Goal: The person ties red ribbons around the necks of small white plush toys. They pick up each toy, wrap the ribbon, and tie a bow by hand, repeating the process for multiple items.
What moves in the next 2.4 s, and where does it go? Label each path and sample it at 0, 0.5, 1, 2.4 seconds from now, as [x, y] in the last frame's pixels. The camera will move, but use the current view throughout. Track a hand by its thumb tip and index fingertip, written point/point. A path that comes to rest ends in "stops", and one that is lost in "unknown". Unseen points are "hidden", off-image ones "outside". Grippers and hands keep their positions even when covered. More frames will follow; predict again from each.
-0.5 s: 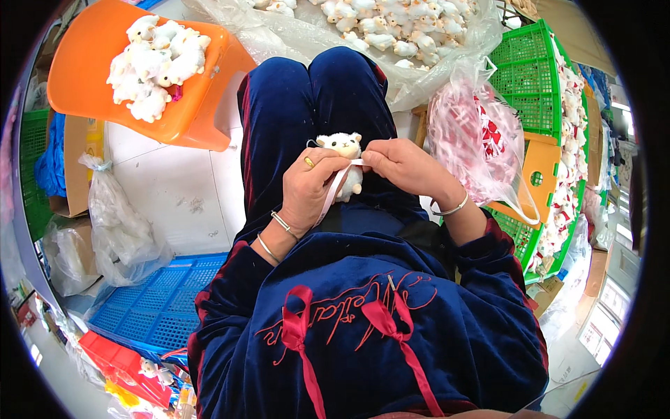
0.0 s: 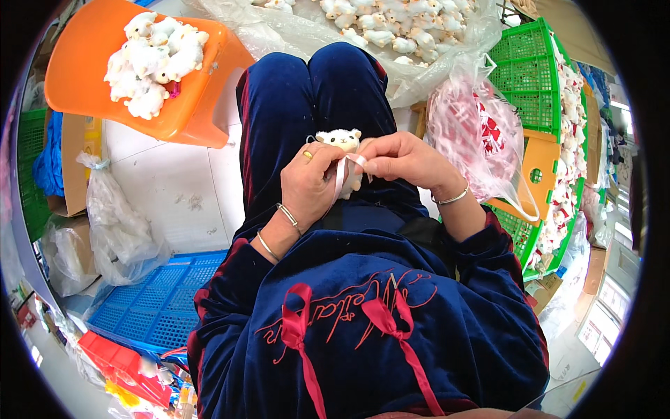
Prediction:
left hand: [348, 162]/[341, 155] [345, 164]/[339, 159] [344, 163]/[338, 158] [344, 175]/[343, 170]
right hand: [363, 166]/[356, 173] [346, 162]/[353, 156] [360, 166]/[359, 169] [363, 167]/[363, 161]

